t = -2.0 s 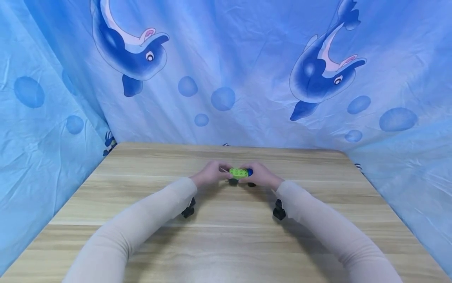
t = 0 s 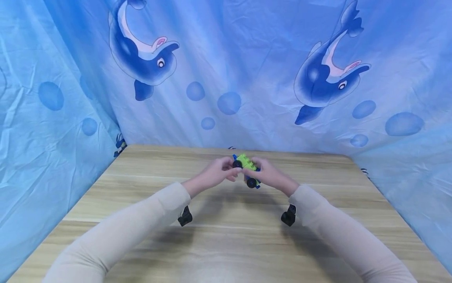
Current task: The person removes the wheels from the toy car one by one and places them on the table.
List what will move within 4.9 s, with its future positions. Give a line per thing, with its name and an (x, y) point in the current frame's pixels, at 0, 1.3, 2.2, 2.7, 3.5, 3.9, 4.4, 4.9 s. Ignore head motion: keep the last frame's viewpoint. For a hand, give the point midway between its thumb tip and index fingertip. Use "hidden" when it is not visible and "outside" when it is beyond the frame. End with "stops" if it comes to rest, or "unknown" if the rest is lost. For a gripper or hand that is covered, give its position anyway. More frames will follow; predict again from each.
small black toy wheel: (237, 165) (238, 165) (238, 166) (235, 161) (217, 161) (211, 163) (201, 166) (199, 170)
left hand: (235, 170) (233, 169) (233, 171) (231, 164) (211, 164) (204, 164) (195, 166) (192, 169)

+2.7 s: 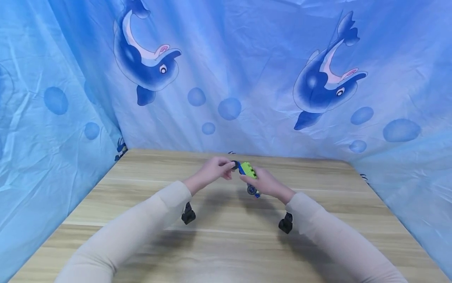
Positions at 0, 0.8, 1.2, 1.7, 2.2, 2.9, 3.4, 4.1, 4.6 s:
small black toy wheel: (235, 165) (217, 165) (211, 167) (201, 170) (199, 174) stops
left hand: (231, 169) (212, 169) (205, 169) (195, 171) (193, 173) (192, 171) (218, 179) (246, 191) (244, 192)
right hand: (239, 178) (245, 168) (245, 169) (243, 170) (242, 171) (244, 168) (241, 166) (241, 168) (238, 169)

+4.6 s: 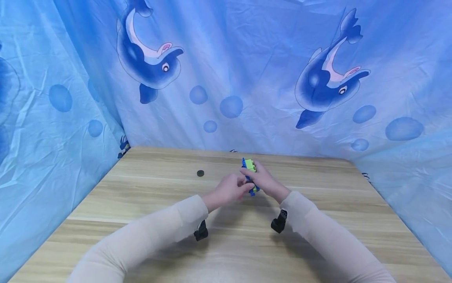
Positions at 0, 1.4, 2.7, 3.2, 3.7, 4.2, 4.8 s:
green and blue toy car: (251, 175) (256, 181) (256, 184) (254, 184) (253, 181) (249, 181) (247, 178)
small black toy wheel: (250, 185) (234, 182) (216, 172) (215, 174) (215, 174) (215, 174) hidden
left hand: (245, 189) (228, 183) (209, 171) (205, 171) (205, 167) (228, 163) (238, 172)
right hand: (240, 167) (245, 172) (245, 175) (243, 173) (240, 175) (236, 172) (233, 175)

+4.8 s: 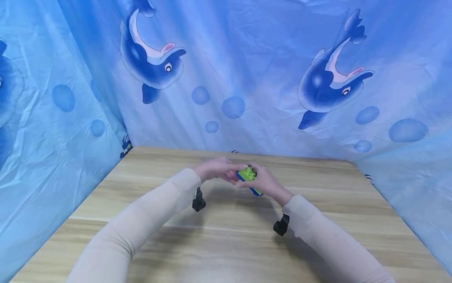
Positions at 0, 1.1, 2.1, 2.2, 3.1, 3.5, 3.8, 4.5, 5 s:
green and blue toy car: (249, 178) (252, 168) (259, 167) (260, 168) (255, 181) (253, 185) (252, 185) (250, 191) (252, 192)
small black toy wheel: hidden (261, 160) (261, 154) (260, 154) (246, 172) (244, 177) (243, 177) (240, 175) (237, 172)
small black toy wheel: hidden (242, 160) (251, 171) (252, 173) (257, 193) (256, 196) (254, 197) (252, 202) (254, 201)
right hand: (235, 176) (251, 160) (255, 157) (254, 158) (241, 176) (239, 183) (238, 185) (236, 189) (239, 189)

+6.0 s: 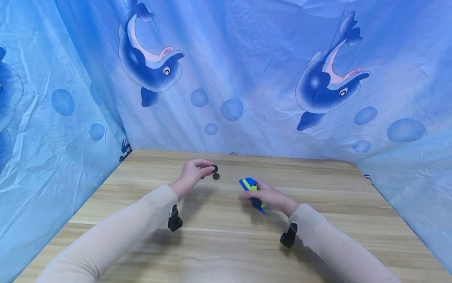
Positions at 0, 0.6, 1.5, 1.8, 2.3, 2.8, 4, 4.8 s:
green and blue toy car: (253, 193) (257, 192) (257, 190) (257, 188) (260, 181) (262, 175) (255, 174) (255, 177)
small black toy wheel: (214, 168) (192, 166) (185, 174) stops
small black toy wheel: (256, 203) (260, 202) (260, 199) (261, 196) (262, 191) (262, 183) (253, 182) (250, 181)
left hand: (209, 167) (186, 164) (179, 172) (176, 171) (181, 169) (199, 170) (251, 187) (247, 186)
right hand: (242, 188) (246, 188) (246, 184) (246, 183) (248, 174) (251, 169) (246, 165) (248, 169)

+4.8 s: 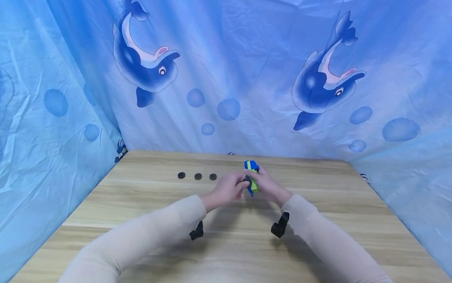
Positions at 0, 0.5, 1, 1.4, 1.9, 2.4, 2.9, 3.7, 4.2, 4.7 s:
green and blue toy car: (252, 177) (253, 180) (254, 183) (252, 186) (250, 190) (252, 190) (251, 191) (246, 181) (243, 173) (239, 174)
small black toy wheel: (246, 182) (239, 182) (227, 186) (225, 180) (227, 173) (229, 176) stops
left hand: (244, 187) (234, 186) (220, 187) (219, 181) (222, 172) (222, 174) (221, 173) (235, 170) (229, 168) (224, 170)
right hand: (245, 169) (245, 171) (248, 175) (245, 178) (242, 183) (244, 184) (243, 183) (238, 178) (237, 172) (246, 175)

